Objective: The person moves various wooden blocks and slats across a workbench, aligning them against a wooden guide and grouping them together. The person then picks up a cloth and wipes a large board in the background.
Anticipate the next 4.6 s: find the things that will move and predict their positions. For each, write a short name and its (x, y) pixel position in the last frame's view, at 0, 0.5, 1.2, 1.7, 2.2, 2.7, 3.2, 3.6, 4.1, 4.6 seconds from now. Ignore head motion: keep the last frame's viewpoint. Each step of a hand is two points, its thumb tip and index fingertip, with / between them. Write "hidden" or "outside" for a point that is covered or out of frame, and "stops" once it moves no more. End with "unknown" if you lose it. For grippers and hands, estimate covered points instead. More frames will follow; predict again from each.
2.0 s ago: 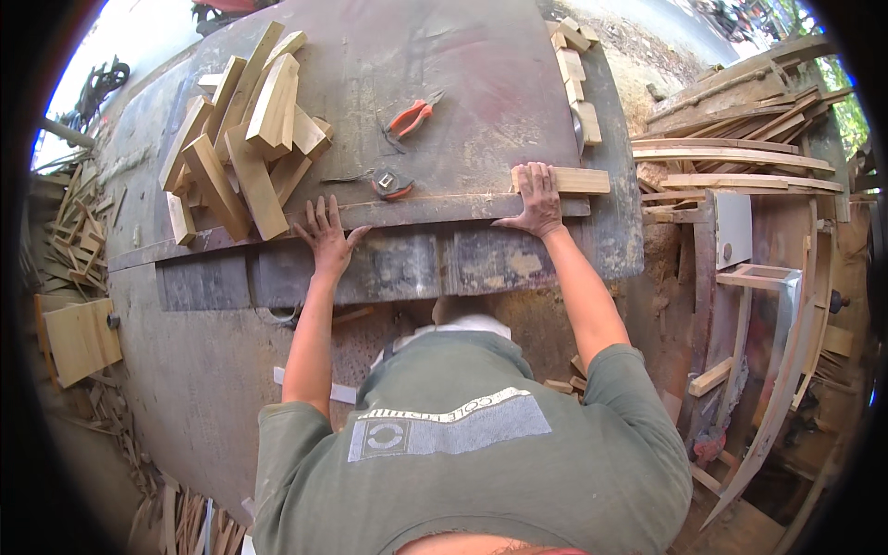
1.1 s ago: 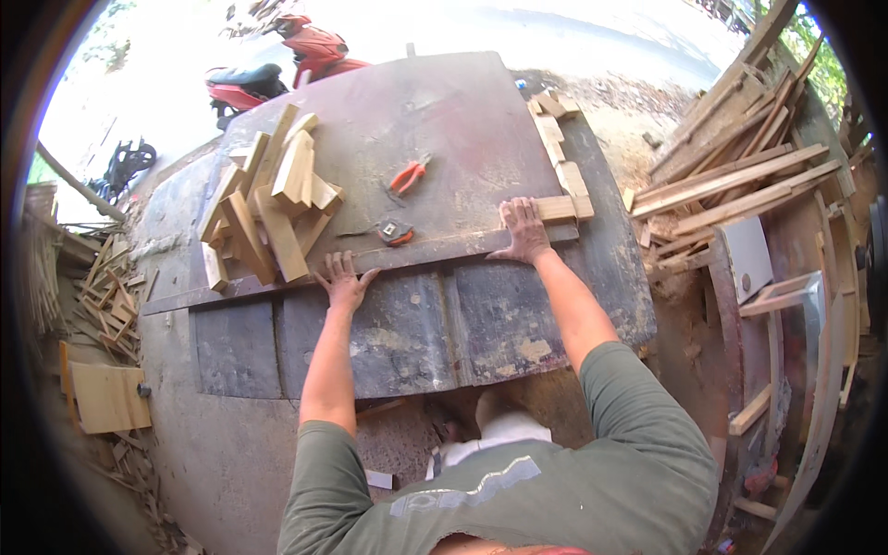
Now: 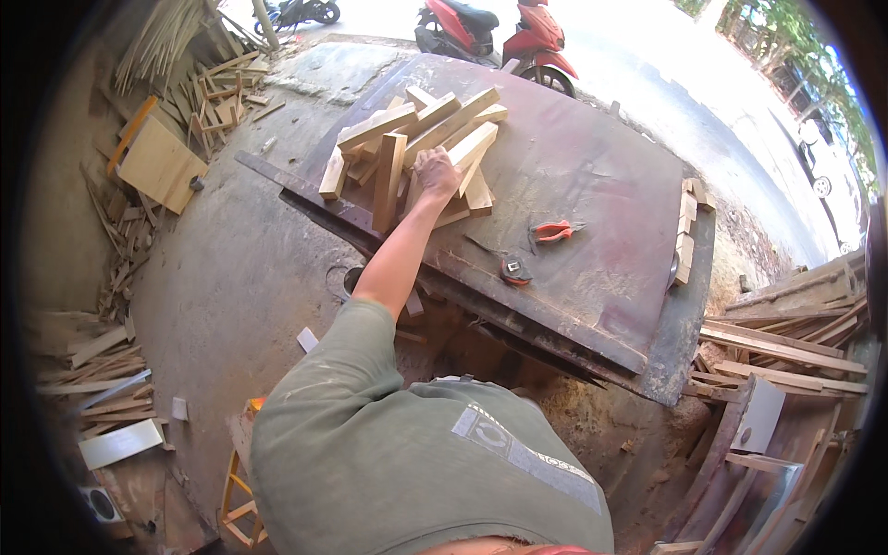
sliding saw table top with guide fence: (534, 215) (534, 215) (540, 210) (536, 213) (547, 205) (563, 162) (560, 155) (542, 188) stops
pale wooden block: (468, 150) (595, 334) (643, 338) (634, 339) (640, 319) (655, 268) (656, 265) (641, 308) hidden hidden
pale wooden block: (415, 197) (415, 197) (415, 197) (415, 197) (415, 197) (415, 197) (415, 197) (415, 197) (433, 226) (547, 285)
left hand: (461, 166)/(440, 155) (567, 304)/(555, 314) (477, 300)/(467, 259) (479, 300)/(470, 260) (485, 287)/(478, 251) (512, 235)/(506, 203) (534, 219)/(515, 194) (504, 258)/(488, 230) (436, 247)/(430, 245) (534, 283)/(539, 300)
right hand: (552, 491)/(565, 488) (582, 340)/(589, 305) (626, 341)/(634, 316) (599, 341)/(621, 313) (576, 339)/(617, 303) (597, 284)/(633, 250) (607, 275)/(639, 244) (620, 309)/(631, 282) (554, 467)/(566, 455) (579, 364)/(600, 334)

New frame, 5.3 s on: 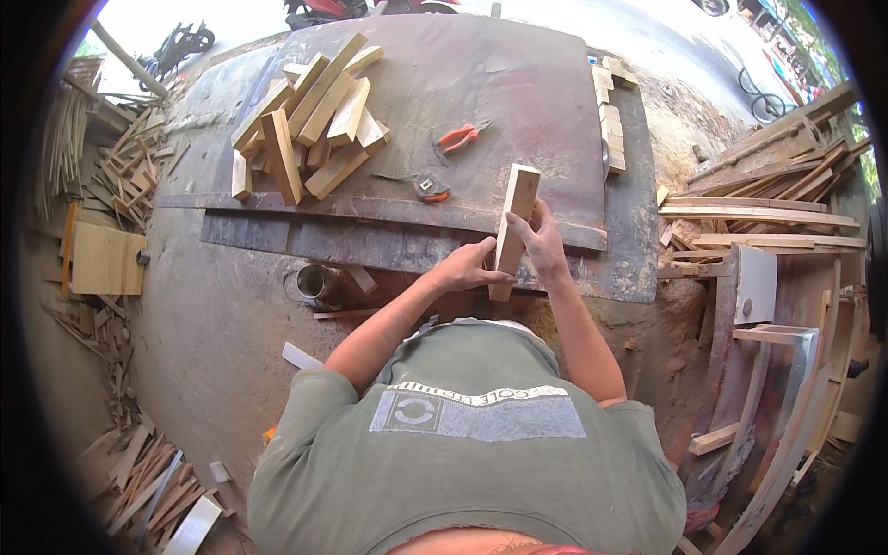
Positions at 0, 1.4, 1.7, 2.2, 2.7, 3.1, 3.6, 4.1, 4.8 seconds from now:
sliding saw table top with guide fence: (430, 118) (437, 128) (446, 132) (448, 116) (427, 106) (411, 186) (420, 175) stops
pale wooden block: (515, 229) (582, 212) (581, 211) (581, 197) (572, 198) (565, 276) hidden hidden hidden
tan wooden block: (282, 157) (282, 157) (282, 157) (282, 157) (282, 157) (282, 157) (268, 214) (390, 247) (493, 282)
left hand: (510, 280)/(504, 249) (408, 233)/(377, 197) (404, 236)/(378, 199) (410, 219)/(383, 187) (406, 209)/(377, 184) (393, 277)/(368, 259) (274, 230)/(267, 230) (381, 283)/(385, 264) (478, 314)/(485, 296)
right hand: (509, 216)/(520, 195) (529, 250)/(556, 198) (523, 252)/(555, 200) (525, 227)/(555, 180) (517, 225)/(543, 178) (546, 278)/(550, 248) (543, 422)/(555, 412) (509, 310)/(522, 289) (513, 255)/(509, 237)

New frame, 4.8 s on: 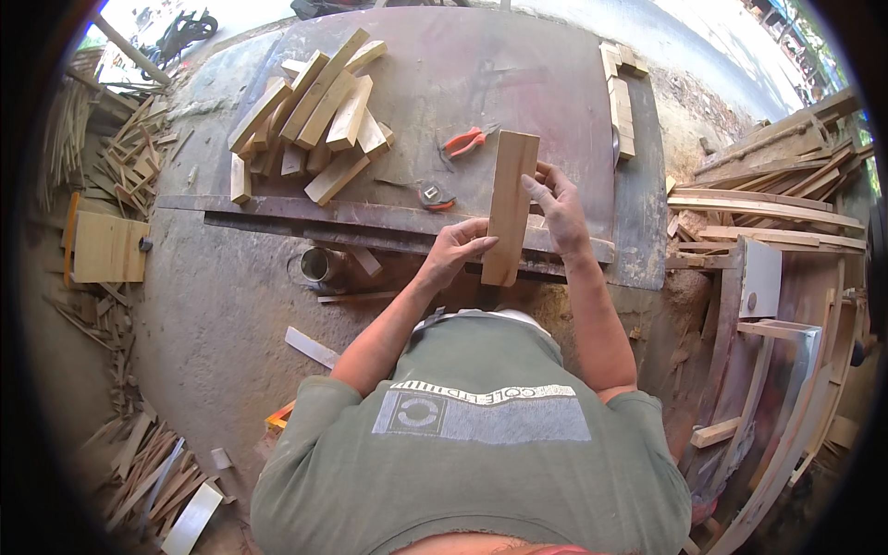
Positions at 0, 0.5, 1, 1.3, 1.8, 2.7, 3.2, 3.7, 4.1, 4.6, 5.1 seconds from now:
sliding saw table top with guide fence: (437, 122) (437, 122) (437, 125) (439, 126) (451, 127) (440, 113) (410, 208) (402, 247) (402, 247) (402, 247) (419, 223)
tan wooden block: (509, 208) (529, 212) (606, 229) (593, 224) (591, 224) (579, 210) (564, 295) hidden hidden hidden hidden
pale wooden block: (350, 112) (350, 112) (350, 112) (350, 112) (350, 112) (350, 112) (350, 112) (328, 194) (386, 261) (471, 335) (579, 316)
left hand: (494, 239)/(500, 227) (488, 229)/(491, 217) (406, 232)/(389, 199) (408, 230)/(390, 198) (409, 236)/(391, 204) (405, 216)/(384, 190) (397, 296)/(374, 275) (324, 241)/(306, 241) (331, 314)/(354, 314) (404, 349)/(422, 357) (383, 328)/(358, 294)
right hand: (529, 175)/(524, 163) (543, 173)/(523, 170) (581, 235)/(585, 210) (562, 232)/(570, 204) (528, 256)/(564, 208) (520, 238)/(552, 196) (549, 306)/(552, 274) (532, 450)/(543, 441) (520, 391)/(537, 376) (447, 376)/(432, 368) (559, 335)/(559, 308)

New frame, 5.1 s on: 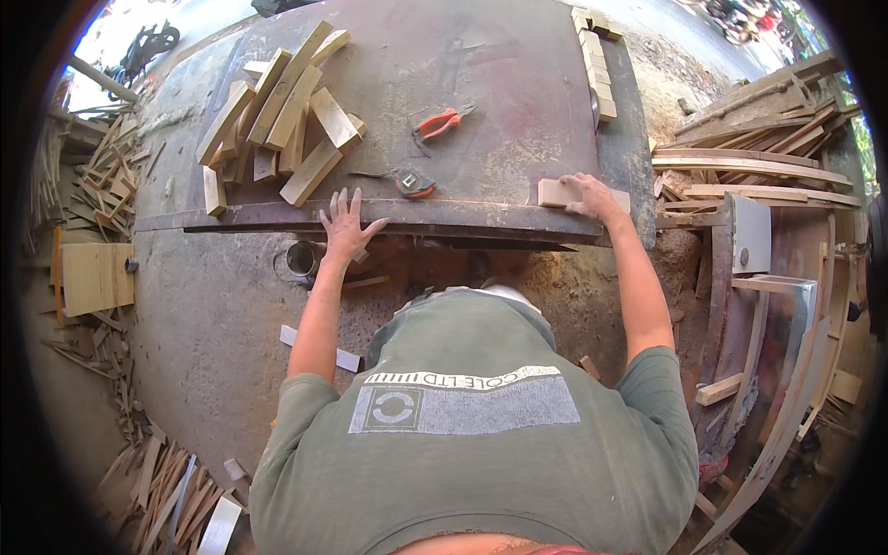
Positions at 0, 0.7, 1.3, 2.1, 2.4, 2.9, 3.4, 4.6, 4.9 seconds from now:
sliding saw table top with guide fence: (413, 108) (423, 109) (434, 48) (408, 62) (414, 100) (414, 100) (414, 100) (421, 96) (424, 102)
pale wooden block: (584, 197) (577, 200) (572, 126) (569, 137) (574, 219) hidden hidden hidden hidden
pale wooden block: (333, 119) (333, 119) (333, 119) (333, 119) (333, 119) (357, 120) (514, 164) (577, 182) (573, 179)
left hand: (384, 222)/(356, 190) (386, 230)/(360, 194) (392, 148)/(369, 119) (398, 145)/(367, 132) (376, 151)/(336, 146) (347, 145)/(360, 143) (467, 217)/(489, 194) (389, 210)/(363, 178) (390, 217)/(363, 184)
right hand: (570, 205)/(563, 177) (514, 237)/(542, 182) (513, 154)/(537, 104) (539, 146)/(542, 114) (561, 234)/(572, 200) (551, 350)/(563, 347) (541, 157)/(517, 144) (538, 206)/(549, 158) (515, 225)/(540, 167)

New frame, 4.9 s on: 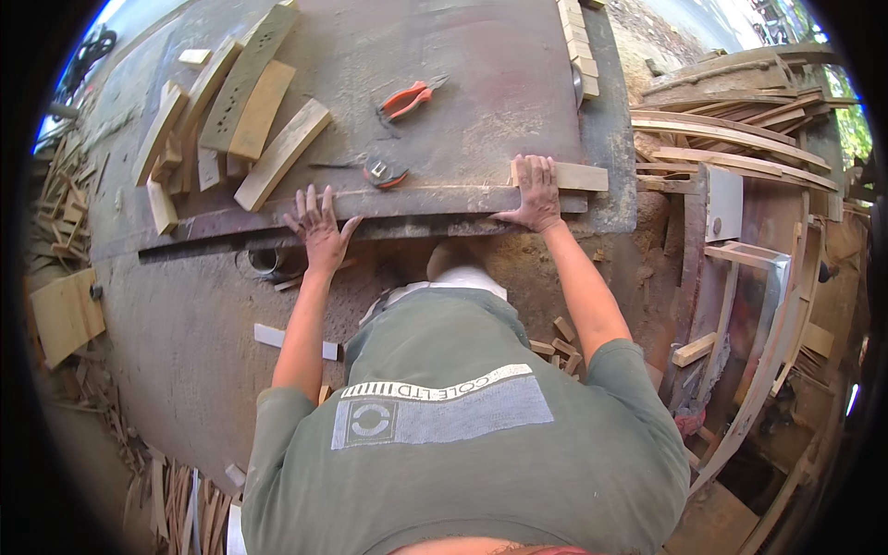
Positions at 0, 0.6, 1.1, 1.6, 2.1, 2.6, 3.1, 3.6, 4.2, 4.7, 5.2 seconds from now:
sliding saw table top with guide fence: (388, 86) (383, 72) (382, 77) (368, 209) (375, 228) (375, 228) (380, 198) (384, 204) (384, 186) (359, 188) (366, 276)
pale wooden block: (559, 175) (558, 156) (564, 157) (545, 255) hidden hidden hidden hidden hidden hidden hidden
pale wooden block: (283, 154) (283, 154) (283, 154) (283, 154) (321, 266) (476, 280) (564, 265) (557, 283) (554, 259) (535, 241) (539, 335)
left hand: (360, 219)/(327, 187) (360, 197)/(329, 169) (381, 181)/(344, 152) (356, 282)/(332, 267) (296, 295)/(318, 294) (461, 353)/(449, 316) (363, 296)/(326, 270) (366, 303)/(329, 279) (366, 281)/(329, 257) (355, 281)/(316, 257) (363, 353)/(333, 340)
right hand: (494, 217)/(522, 156) (492, 196)/(521, 141) (504, 193)/(536, 146) (529, 287)/(546, 265) (521, 388)/(530, 382) (464, 291)/(476, 256) (546, 277)/(549, 251) (486, 305)/(523, 263) (482, 284)/(518, 245) (472, 279)/(506, 237) (524, 349)/(534, 332)

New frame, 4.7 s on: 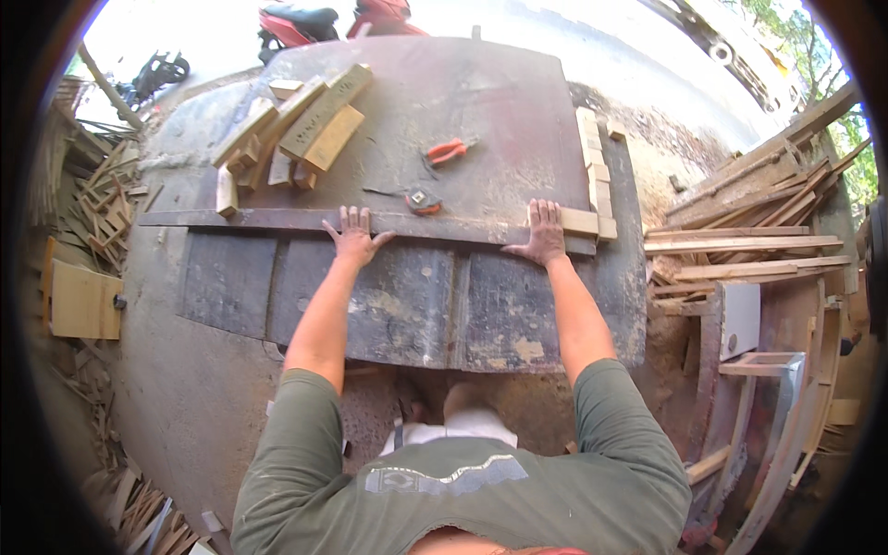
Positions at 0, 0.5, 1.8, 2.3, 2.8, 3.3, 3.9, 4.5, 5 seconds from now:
sliding saw table top with guide fence: (420, 136) (410, 193) (416, 188) (425, 193) (425, 195) (435, 200) (430, 196) (421, 175) (430, 188)
pale wooden block: (563, 218) (578, 282) hidden hidden hidden hidden hidden hidden hidden
wide yellowish wooden block: (333, 139) (333, 139) (484, 289) (606, 286) (589, 294) (588, 299) (583, 278) (575, 253) (586, 303)
left hand: (392, 235)/(362, 209) (382, 292)/(353, 279) (417, 261)/(449, 287) (382, 307)/(355, 272) (382, 310)/(357, 272) (384, 323)/(357, 281) (385, 301)/(360, 264) (382, 288)/(352, 257) (377, 317)/(347, 285)
right hand: (505, 250)/(536, 199) (563, 296)/(572, 260) (478, 315)/(463, 264) (599, 298)/(583, 261) (561, 317)/(567, 269) (526, 336)/(561, 278) (518, 318)/(552, 266) (517, 303)/(551, 250) (554, 320)/(564, 281)

